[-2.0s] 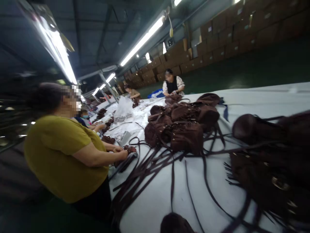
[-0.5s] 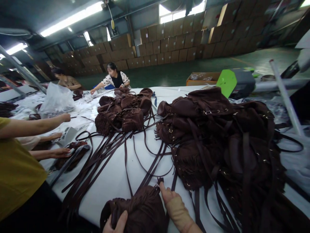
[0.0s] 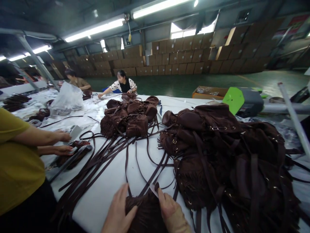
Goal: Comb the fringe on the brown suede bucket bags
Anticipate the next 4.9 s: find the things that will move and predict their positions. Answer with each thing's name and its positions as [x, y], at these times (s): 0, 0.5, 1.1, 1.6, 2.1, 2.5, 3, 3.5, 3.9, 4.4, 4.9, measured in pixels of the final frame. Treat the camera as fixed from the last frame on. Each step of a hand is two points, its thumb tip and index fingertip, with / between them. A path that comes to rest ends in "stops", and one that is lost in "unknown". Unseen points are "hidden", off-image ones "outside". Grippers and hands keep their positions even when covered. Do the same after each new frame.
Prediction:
pale lilac plastic comb: [155, 191] [180, 186] [164, 206] [160, 212] [199, 189] [183, 214] outside [177, 219] [185, 202] [181, 217] [176, 209]
brown suede fringed bucket bag: [144, 212] [148, 218] [142, 222] [145, 221] [153, 225] [154, 225] [152, 223] [148, 224] [152, 224] outside [152, 232]
left hand: [135, 208]/[130, 189] [157, 201]/[160, 205] [163, 209]/[167, 214] [166, 208]/[168, 213] [159, 202]/[160, 211] [163, 211]/[163, 216] [169, 202]/[165, 206] outside/[175, 231] [156, 206]/[157, 213] [159, 225]/[160, 202] [157, 219]/[155, 218]
right hand: [168, 201]/[159, 190] [175, 188]/[171, 189] [179, 215]/[169, 205] [171, 224]/[162, 209] [199, 199]/[196, 197] [183, 204]/[180, 202] [169, 231]/outside [181, 207]/[173, 214] [186, 195]/[188, 206] [182, 210]/[181, 216] [184, 205]/[177, 202]

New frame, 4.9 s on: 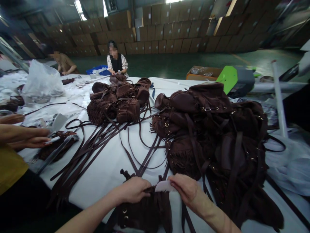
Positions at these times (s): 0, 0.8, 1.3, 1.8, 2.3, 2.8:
pale lilac plastic comb: [166, 186] [157, 214] [162, 193] [173, 209] [159, 181] [147, 192]
brown suede fringed bucket bag: [144, 206] [138, 201] [139, 188] [133, 193] [136, 191] [133, 188]
left hand: [148, 194]/[147, 194] [141, 189]/[145, 189] [160, 199]/[161, 199] [144, 173]/[144, 180] [136, 167]/[136, 178] [137, 169]/[141, 176]
right hand: [173, 183]/[168, 180] [162, 202]/[158, 207] [165, 187]/[161, 194] [179, 190]/[175, 191] [161, 176]/[159, 176] [149, 188]/[148, 187]

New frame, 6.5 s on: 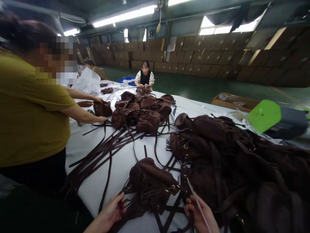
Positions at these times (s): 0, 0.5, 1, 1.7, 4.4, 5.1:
pale lilac plastic comb: [195, 196] [202, 208] [195, 192] [181, 206] [167, 212] [171, 212]
brown suede fringed bucket bag: [151, 186] [156, 208] [152, 198] [157, 185] [149, 205] [152, 226]
left hand: [127, 189]/[126, 199] [129, 196]/[124, 177] [164, 195]/[161, 185] [176, 176]/[167, 170] [146, 200]/[144, 196] [143, 215]/[136, 225]
right hand: [193, 194]/[195, 198] [200, 198]/[196, 196] [197, 181]/[194, 186] [187, 206]/[177, 193] outside/[170, 218] [181, 231]/[174, 214]

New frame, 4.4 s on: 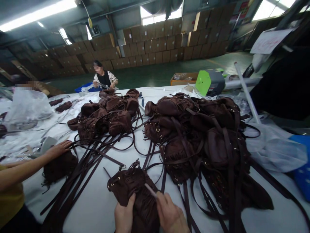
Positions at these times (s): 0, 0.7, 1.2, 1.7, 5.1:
pale lilac plastic comb: [152, 191] [157, 189] [163, 196] [171, 204] [174, 194]
brown suede fringed bucket bag: [137, 196] [143, 210] [146, 214] [149, 217] [149, 204]
left hand: [132, 193]/[131, 191] [132, 208]/[128, 220] unknown
right hand: [163, 203]/[155, 194] [168, 198]/[160, 189] unknown

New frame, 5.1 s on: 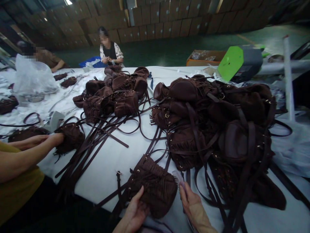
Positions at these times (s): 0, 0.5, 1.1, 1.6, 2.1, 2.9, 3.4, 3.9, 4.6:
pale lilac plastic comb: [180, 182] [152, 189] [167, 164] [170, 166] [179, 177] [197, 166] [173, 181] [168, 179] [162, 175]
brown suede fringed bucket bag: [153, 186] [155, 188] [159, 192] [161, 192] [161, 195] [154, 190] [158, 196] [159, 197] [158, 202]
right hand: [184, 187]/[179, 181] [162, 198]/[157, 196] [176, 175]/[171, 166] [180, 177]/[173, 166] [191, 188]/[181, 179] [203, 180]/[198, 178] [177, 189]/[173, 187] unknown

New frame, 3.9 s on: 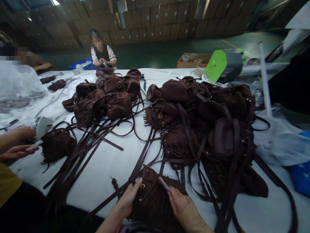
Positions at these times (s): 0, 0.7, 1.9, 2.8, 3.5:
pale lilac plastic comb: [163, 179] [157, 176] [148, 171] [167, 157] [162, 192]
brown suede fringed bucket bag: [155, 197] [153, 203] [148, 188] hidden [155, 194]
left hand: [143, 178]/[143, 186] [152, 189]/[151, 185] [146, 172]/[150, 170] unknown

